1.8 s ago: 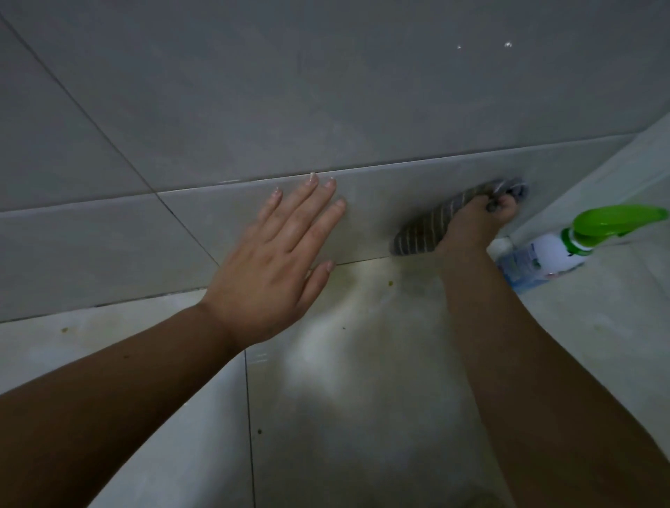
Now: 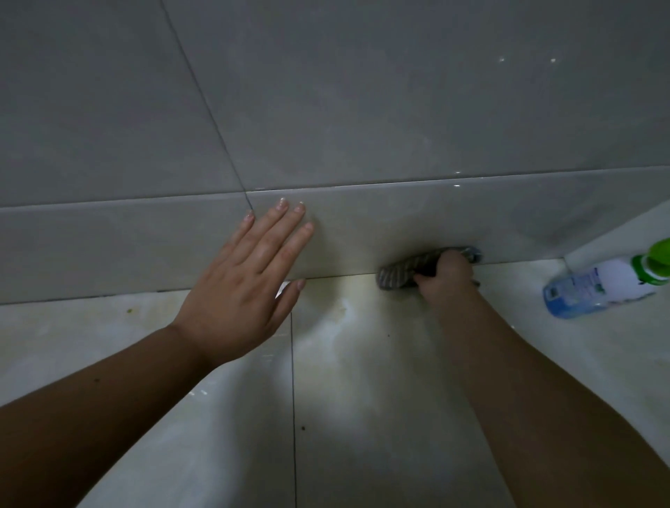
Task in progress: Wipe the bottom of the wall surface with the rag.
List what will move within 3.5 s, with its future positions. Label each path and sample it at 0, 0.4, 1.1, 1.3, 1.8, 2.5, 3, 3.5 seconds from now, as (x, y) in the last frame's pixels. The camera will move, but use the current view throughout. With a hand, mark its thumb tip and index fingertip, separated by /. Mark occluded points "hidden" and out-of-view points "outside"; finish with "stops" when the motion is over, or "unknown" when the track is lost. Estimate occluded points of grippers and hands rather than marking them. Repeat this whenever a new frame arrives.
grey-brown striped rag: (423, 267) (356, 272) (280, 250) (248, 241) (312, 249) (376, 283) (385, 299) (351, 245)
left hand: (298, 274)/(300, 219) (236, 287)/(232, 231) (170, 302)/(164, 242) (180, 301)/(173, 237) (268, 313)/(250, 220) (381, 302)/(399, 280) (376, 259)/(398, 289) (271, 259)/(276, 267)
right hand: (434, 245)/(441, 249) (364, 264)/(372, 267) unknown

